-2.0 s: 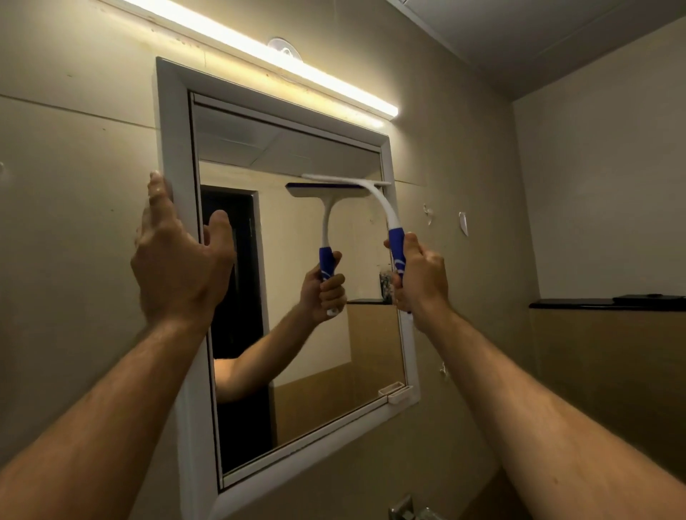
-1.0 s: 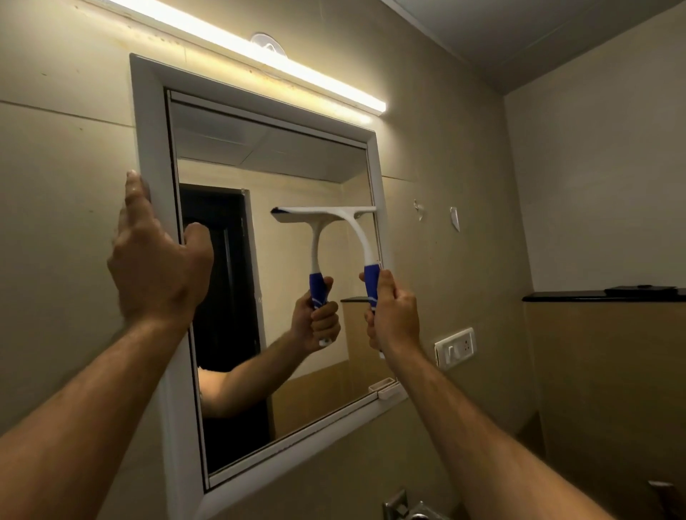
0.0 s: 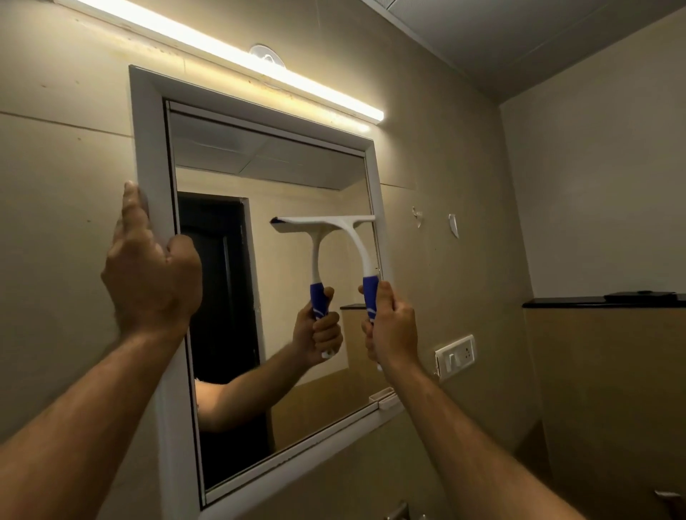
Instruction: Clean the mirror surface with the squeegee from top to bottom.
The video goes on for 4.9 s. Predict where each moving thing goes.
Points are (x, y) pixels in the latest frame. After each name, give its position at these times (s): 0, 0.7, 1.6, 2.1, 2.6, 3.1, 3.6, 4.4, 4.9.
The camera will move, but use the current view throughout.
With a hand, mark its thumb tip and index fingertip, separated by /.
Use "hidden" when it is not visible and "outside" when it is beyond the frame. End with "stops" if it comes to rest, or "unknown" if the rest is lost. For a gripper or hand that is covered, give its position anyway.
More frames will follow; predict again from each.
white squeegee with blue handle: (369, 270) (361, 207) (353, 194) (361, 199) (362, 232) (373, 268) (374, 293) (379, 295) (383, 314)
left hand: (326, 298)/(345, 296) (322, 250)/(337, 246) (314, 245)/(332, 240) unknown
right hand: (385, 281)/(363, 295) (379, 218)/(356, 232) (371, 205)/(349, 221) (377, 211)/(357, 224) (378, 244)/(361, 258) (388, 277)/(371, 301) (387, 301)/(365, 329) (393, 302)/(373, 335) (397, 322)/(376, 353)

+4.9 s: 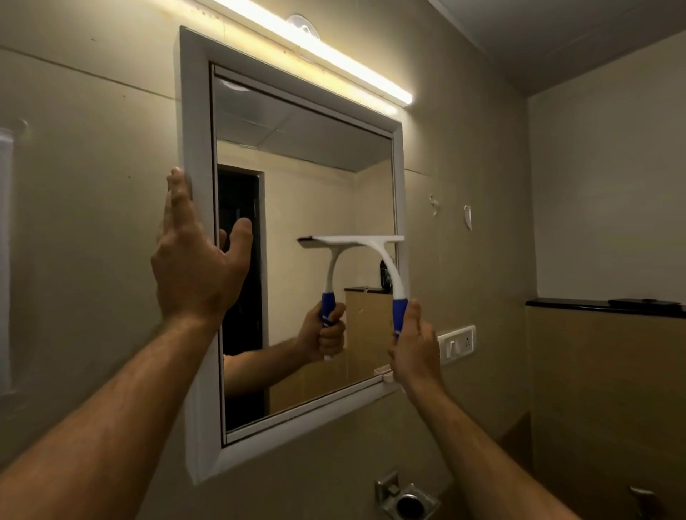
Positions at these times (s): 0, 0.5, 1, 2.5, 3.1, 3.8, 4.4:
white squeegee with blue handle: (399, 292) (399, 337) (399, 351) (401, 309) (401, 341) (400, 337) (405, 368)
left hand: (242, 218)/(174, 167) (243, 228)/(175, 178) stops
right hand: (413, 300)/(389, 328) (413, 345)/(391, 370) (412, 361)/(386, 387) (418, 318)/(393, 347) (415, 349)/(391, 379) (416, 348)/(392, 378) (424, 377)/(399, 402)

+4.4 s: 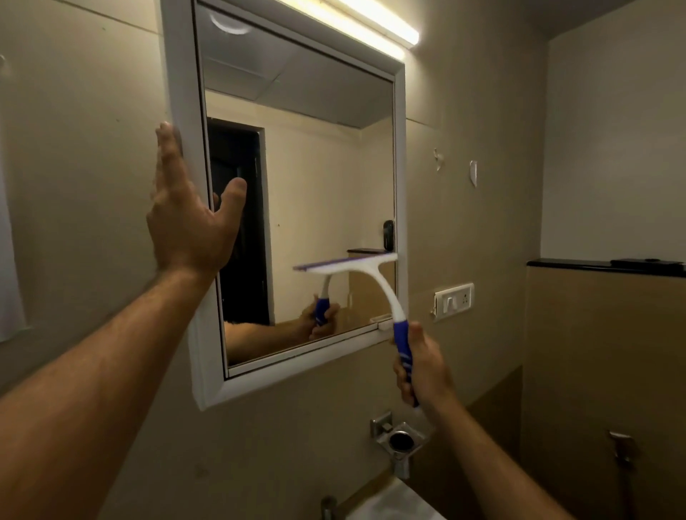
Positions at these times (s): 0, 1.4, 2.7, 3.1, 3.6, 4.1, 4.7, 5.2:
white squeegee with blue handle: (398, 314) (400, 360) (387, 388) (336, 350) (327, 345) (331, 362) (341, 378) (342, 391)
left hand: (233, 174)/(160, 122) (237, 248)/(168, 198) (208, 267)/(186, 238) (196, 282)/(191, 253) (205, 267)/(180, 238) (201, 277)/(183, 242) (201, 284)/(182, 248) (182, 276)/(184, 265)
right hand: (415, 321)/(391, 345) (404, 363)/(393, 388) (390, 390)/(380, 418) (338, 356)/(324, 383) (327, 351)/(313, 377) (331, 372)/(321, 396) (340, 385)/(331, 412) (342, 396)/(333, 426)

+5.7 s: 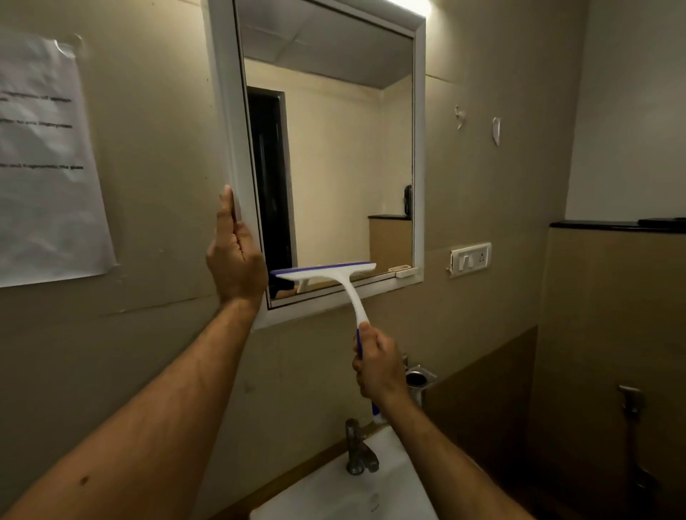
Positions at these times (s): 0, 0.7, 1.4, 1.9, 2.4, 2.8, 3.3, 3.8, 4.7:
white squeegee with blue handle: (361, 317) (373, 289) (397, 303) (411, 261) (411, 237) (395, 224) (355, 109) (335, 52) (327, 62)
left hand: (235, 224)/(221, 190) (242, 177)/(218, 142) (243, 180)/(219, 145) (241, 181)/(219, 147) (242, 182)/(220, 148) (238, 151)/(219, 99) (229, 76)/(208, 35) (229, 83)/(205, 42) (230, 85)/(205, 43)
right hand: (363, 322)/(352, 345) (372, 295)/(363, 317) (398, 306)/(390, 330) (413, 263)/(400, 286) (413, 241)/(399, 265) (398, 226)/(383, 253) (360, 113)/(341, 141) (339, 55)/(320, 89) (333, 66)/(314, 94)

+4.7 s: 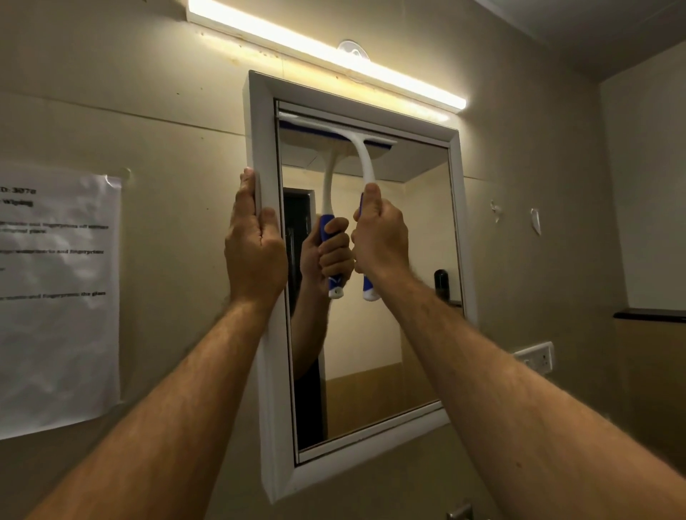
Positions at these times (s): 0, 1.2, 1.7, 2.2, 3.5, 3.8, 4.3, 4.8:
white squeegee with blue handle: (369, 180) (395, 287) (393, 324) (393, 341) (404, 412) (399, 407) (401, 432) (410, 475)
left hand: (266, 206)/(245, 170) (264, 213)/(251, 180) (258, 219)/(245, 183) (257, 215)/(241, 178) (260, 257)/(246, 220) (262, 275)/(248, 239) (264, 300)/(249, 264) (265, 328)/(250, 291)
right hand: (376, 183)/(354, 209) (396, 290)/(381, 315) (392, 325)/(379, 356) (390, 343)/(379, 376) (402, 421)/(391, 451) (397, 417)/(383, 444) (400, 446)/(385, 473) (407, 487)/(394, 518)

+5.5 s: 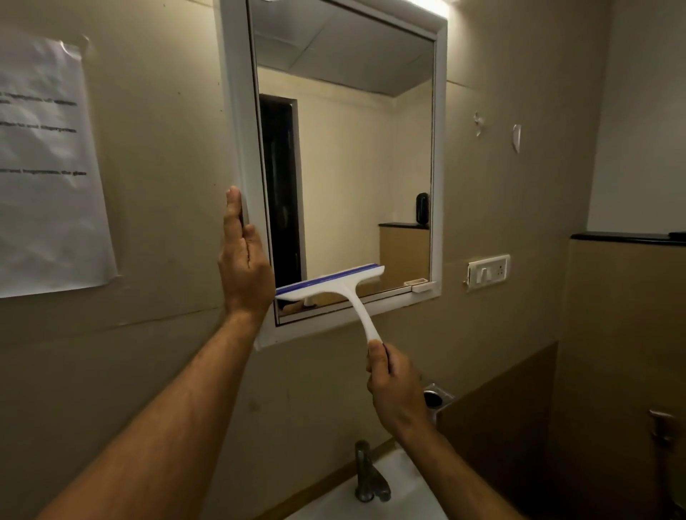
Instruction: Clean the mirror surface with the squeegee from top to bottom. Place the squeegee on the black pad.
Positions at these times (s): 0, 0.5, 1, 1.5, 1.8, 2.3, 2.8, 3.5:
white squeegee with blue handle: (372, 335) (376, 340) (380, 347) (360, 387) (319, 470) outside outside outside
left hand: (247, 226)/(231, 190) (249, 237)/(233, 200) (250, 253)/(234, 215) (239, 363)/(231, 325) (164, 493)/(156, 442) outside outside outside
right hand: (370, 344)/(362, 365) (374, 346)/(368, 372) (381, 353)/(368, 381) (341, 411)/(343, 416) (298, 513)/(326, 479) outside outside outside

